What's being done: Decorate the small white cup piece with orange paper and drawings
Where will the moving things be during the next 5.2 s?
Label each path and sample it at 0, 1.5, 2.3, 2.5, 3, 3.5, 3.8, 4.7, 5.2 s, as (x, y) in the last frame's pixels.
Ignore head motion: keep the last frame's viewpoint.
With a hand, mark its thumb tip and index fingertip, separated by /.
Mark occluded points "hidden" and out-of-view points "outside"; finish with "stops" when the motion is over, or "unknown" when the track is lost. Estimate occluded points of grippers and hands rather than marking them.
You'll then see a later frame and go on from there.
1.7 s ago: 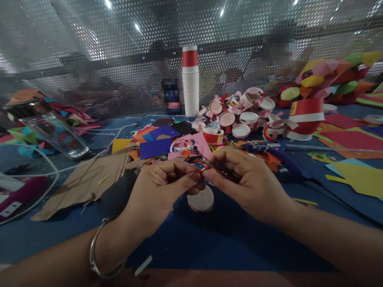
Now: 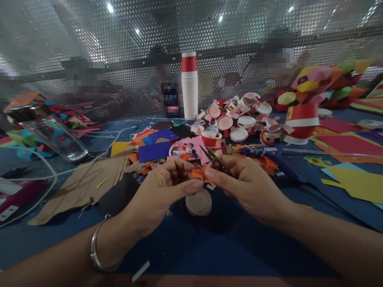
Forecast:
small orange paper piece: (198, 175) (186, 164) (190, 174) (190, 175) (191, 176) (195, 178) (195, 176) (187, 172) (188, 174)
small dark metal snips: (218, 163) (210, 176) (206, 180) (206, 182) (205, 182) (209, 183) (207, 181) stops
left hand: (207, 181)/(196, 169) (191, 167)/(188, 169) (194, 175)/(189, 177) (196, 176)/(190, 178) (195, 176)/(189, 178) (201, 182)/(195, 182) (202, 179)/(194, 179) (189, 174)/(187, 173) (186, 175)/(185, 174)
right hand: (199, 176)/(208, 179) (206, 167)/(206, 196) (203, 173)/(215, 202) (202, 176)/(216, 202) (200, 176)/(214, 201) (203, 167)/(215, 190) (203, 170)/(213, 193) (202, 174)/(215, 199) (203, 176)/(216, 201)

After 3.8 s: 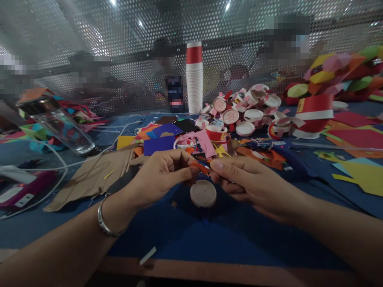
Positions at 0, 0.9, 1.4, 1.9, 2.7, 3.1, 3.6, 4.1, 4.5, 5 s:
small orange paper piece: (199, 167) (192, 163) (192, 165) (195, 169) (192, 167) (191, 167) (192, 172) (194, 181) (198, 183) (198, 185)
small dark metal snips: (212, 171) (211, 171) (210, 172) (210, 173) (210, 174) (210, 175) (209, 178) (208, 182) stops
left hand: (207, 170)/(199, 171) (194, 166)/(191, 164) (190, 167)/(190, 166) (202, 177)/(196, 176) (191, 169)/(191, 167) (189, 170)/(190, 169) (188, 170)/(191, 172) (189, 181)/(190, 180) (196, 185)/(193, 182) (195, 186)/(193, 184)
right hand: (208, 160)/(218, 184) (208, 165)/(220, 190) (208, 166)/(221, 192) (208, 168)/(221, 193) (207, 168)/(222, 194) (207, 168)/(222, 194) (206, 173)/(222, 196) (203, 176)/(219, 200) (204, 181)/(220, 203) (203, 179)/(222, 202)

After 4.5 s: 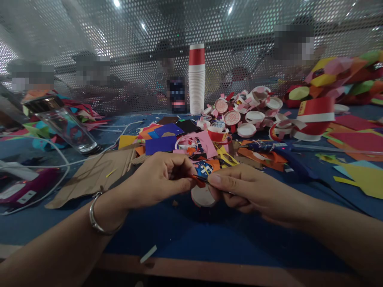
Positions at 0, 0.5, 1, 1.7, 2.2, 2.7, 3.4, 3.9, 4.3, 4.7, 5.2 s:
small orange paper piece: (199, 183) (200, 184) (199, 170) (202, 181) (202, 189) (196, 171) (189, 149) (189, 149) (190, 150) (192, 153) (196, 155)
small dark metal snips: (209, 183) (209, 184) (222, 167) (225, 170) (226, 174) (213, 169) (215, 168) (215, 167) (215, 167) (217, 166) (218, 168)
left hand: (197, 184)/(194, 181) (197, 186)/(195, 183) (206, 175)/(198, 174) (206, 171)/(204, 179) (209, 183)/(199, 178) unknown
right hand: (206, 180)/(221, 203) (204, 178)/(223, 202) (202, 179)/(212, 179) (205, 186)/(211, 186) (205, 184)/(210, 187) (209, 159)/(208, 186) (211, 154)/(209, 183) (212, 154)/(208, 183) (212, 153)/(208, 183) (214, 152)/(213, 185) (214, 153)/(220, 188)

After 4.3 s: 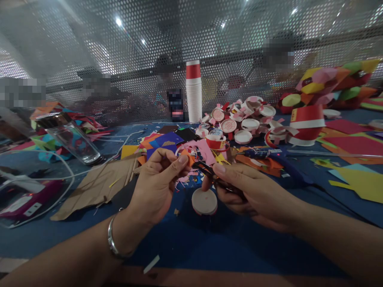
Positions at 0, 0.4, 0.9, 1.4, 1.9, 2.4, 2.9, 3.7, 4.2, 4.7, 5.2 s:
small orange paper piece: (189, 160) (191, 163) (195, 166) (197, 173) (197, 165) (203, 177) (201, 182) (204, 177) (204, 175) (203, 176) (203, 173)
small dark metal snips: (213, 175) (214, 175) (215, 177) (215, 178) (221, 168) (223, 171) (222, 179) (221, 176) (222, 174) (222, 171) (222, 169)
left hand: (190, 156)/(175, 161) (196, 163)/(179, 165) (198, 168)/(181, 171) (202, 175)/(187, 179) (204, 167)/(187, 162) (209, 175)/(204, 166) (204, 176)/(195, 176) (211, 185)/(203, 169) (210, 184)/(203, 172) (208, 182)/(200, 172) (202, 173)/(197, 172)
right hand: (209, 163)/(208, 191) (212, 162)/(212, 193) (211, 163)/(218, 196) (212, 165)/(223, 200) (215, 163)/(221, 187) (204, 183)/(213, 183) (202, 188)/(203, 176) (210, 182)/(206, 178) (207, 181)/(206, 174) (210, 177)/(213, 182) (208, 174)/(212, 180)

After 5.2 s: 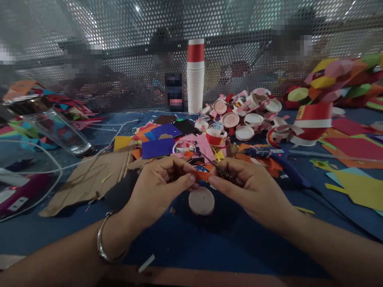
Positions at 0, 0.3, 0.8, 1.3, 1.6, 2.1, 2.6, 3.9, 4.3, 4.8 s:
small orange paper piece: (202, 175) (190, 168) (195, 179) (197, 180) stops
small dark metal snips: (223, 172) (211, 177) (208, 184) stops
left hand: (202, 176)/(196, 174) (188, 168)/(184, 167) (188, 178)/(189, 176) (191, 179)/(190, 178) (192, 180)/(190, 179) (193, 181)/(189, 179) (194, 182)/(188, 181) (193, 179)/(186, 177) (195, 181)/(187, 179) (194, 181)/(188, 180)
right hand: (208, 177)/(211, 183) (209, 174)/(216, 194) (203, 184)/(213, 200) (204, 184)/(215, 201) (204, 185)/(215, 201) (205, 187)/(219, 204) (205, 187)/(218, 205) (205, 184)/(223, 202) stops

